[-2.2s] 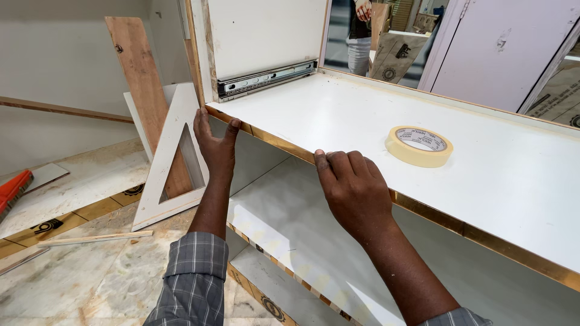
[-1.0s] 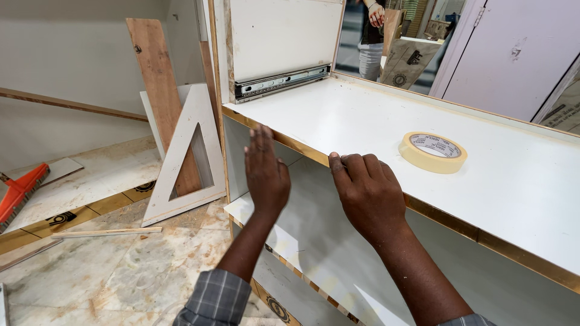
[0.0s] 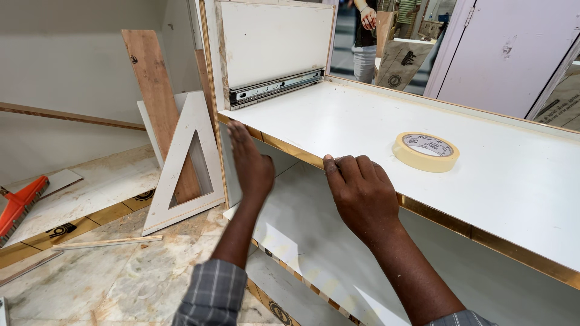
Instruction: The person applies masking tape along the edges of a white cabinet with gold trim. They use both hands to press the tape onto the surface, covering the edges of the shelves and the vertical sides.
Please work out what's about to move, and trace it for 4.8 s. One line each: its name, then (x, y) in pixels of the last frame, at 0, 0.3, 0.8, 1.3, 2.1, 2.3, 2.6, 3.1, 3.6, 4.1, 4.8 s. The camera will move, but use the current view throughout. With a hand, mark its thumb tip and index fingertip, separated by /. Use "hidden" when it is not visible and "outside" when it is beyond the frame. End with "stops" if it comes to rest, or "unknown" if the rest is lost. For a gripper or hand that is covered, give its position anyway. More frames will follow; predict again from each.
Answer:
left hand: (259, 155)/(234, 122) (316, 192)/(304, 158) (261, 153)/(242, 124) (235, 134)/(223, 124) (227, 133)/(226, 124) (228, 133)/(228, 123) (234, 127)/(230, 122) (238, 127)/(230, 123) (252, 133)/(247, 129) (282, 149)/(279, 143) (341, 200)/(350, 187)
right hand: (339, 171)/(331, 156) (337, 168)/(329, 154) (336, 168)/(330, 152) (335, 169)/(327, 154) (330, 172)/(330, 160) (331, 174)/(331, 161) (333, 173)/(330, 160) (331, 173)/(330, 161) (330, 171)/(331, 161) (334, 172)/(331, 160) (365, 190)/(358, 169)

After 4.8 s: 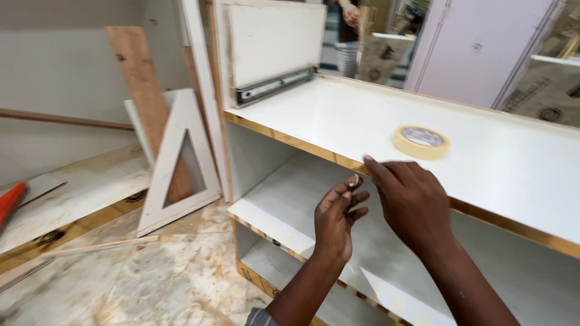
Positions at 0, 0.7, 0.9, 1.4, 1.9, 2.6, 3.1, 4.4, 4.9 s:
left hand: (349, 193)/(356, 180) outside outside outside outside outside (363, 321)/(363, 313) outside/(423, 324) outside
right hand: (375, 181)/(368, 161) outside outside outside outside outside outside outside outside

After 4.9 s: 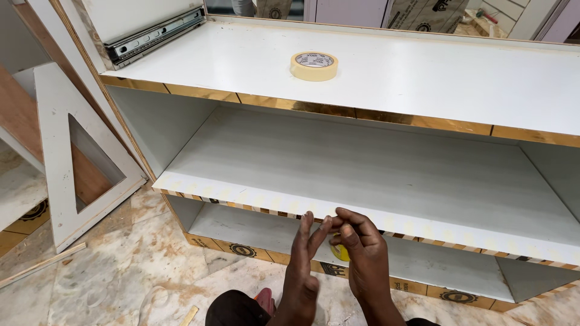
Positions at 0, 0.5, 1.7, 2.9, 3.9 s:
roll of cream masking tape: (314, 65) (314, 65) (314, 65) (396, 293) outside
left hand: (305, 271)/(302, 214) (329, 288)/(317, 232) (331, 95)/(323, 70) (495, 293)/(476, 276) outside
right hand: (345, 226)/(339, 212) (333, 215)/(324, 226) (294, 257)/(293, 256) outside outside

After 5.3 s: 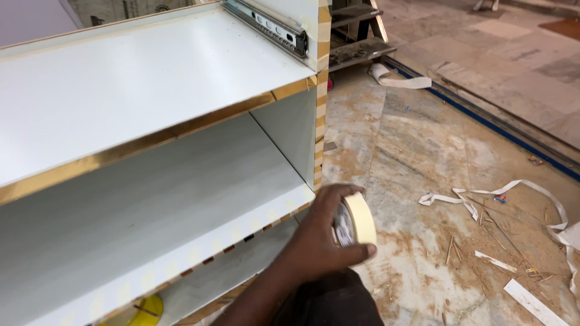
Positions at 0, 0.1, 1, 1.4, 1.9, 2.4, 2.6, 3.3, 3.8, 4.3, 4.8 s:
roll of cream masking tape: (354, 223) (348, 218) (335, 204) (432, 71) (390, 95) (374, 77) (349, 83) (349, 82) (348, 89) (332, 172) (299, 189)
left hand: (371, 252)/(357, 191) (367, 245)/(345, 183) (364, 243)/(329, 163) (314, 125)/(314, 107) (319, 104)/(315, 96) (318, 101)/(319, 93) (317, 104)/(317, 95) (315, 104)/(317, 96) (317, 105)/(319, 90) (294, 160)/(290, 182) (295, 198)/(285, 177)

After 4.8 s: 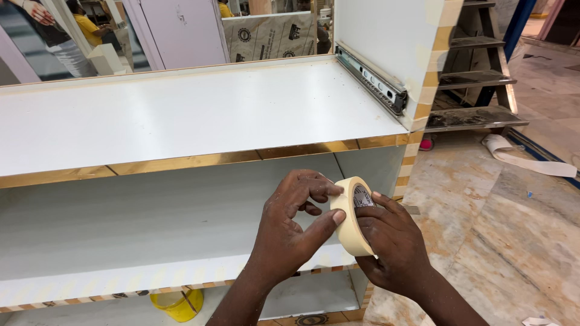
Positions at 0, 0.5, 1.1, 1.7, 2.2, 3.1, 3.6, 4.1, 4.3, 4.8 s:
roll of cream masking tape: (354, 216) (352, 229) (363, 216) (383, 205) (381, 191) (387, 181) (386, 184) (386, 183) (386, 179) (384, 178)
left hand: (341, 214)/(338, 191) (326, 197)/(325, 204) (353, 192)/(337, 187) (380, 166)/(366, 158) (387, 159)/(371, 157) (405, 129)/(393, 118) (404, 130)/(392, 121) (408, 129)/(393, 117) (403, 128)/(388, 122) (398, 129)/(377, 124)
right hand: (355, 244)/(354, 229) (364, 262)/(356, 252) (368, 242)/(383, 216) (384, 226)/(389, 207) (388, 215)/(386, 202) (385, 188)/(391, 167) (381, 190)/(389, 166) (381, 190)/(393, 164) (381, 189)/(395, 163) (377, 182)/(393, 158)

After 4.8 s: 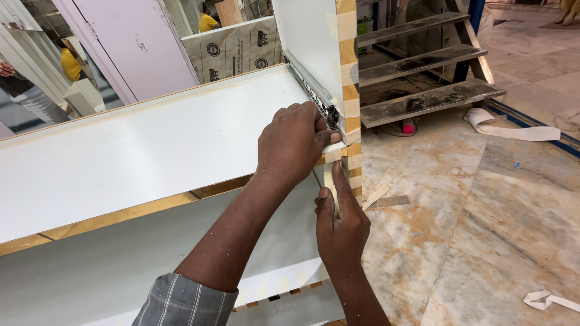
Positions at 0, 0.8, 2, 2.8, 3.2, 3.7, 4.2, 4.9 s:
left hand: (336, 137)/(314, 135) (333, 161)/(324, 143) (316, 161)/(325, 137) (315, 160)/(324, 135) (316, 161)/(323, 135) (319, 162)/(325, 135) (328, 151)/(325, 138) (326, 155)/(323, 142)
right hand: (324, 192)/(338, 165) (329, 192)/(340, 165) (344, 185)/(343, 167) (332, 200)/(340, 174) (330, 192)/(337, 167) (321, 186)/(332, 161) (312, 190)/(319, 166) (316, 190)/(319, 171)

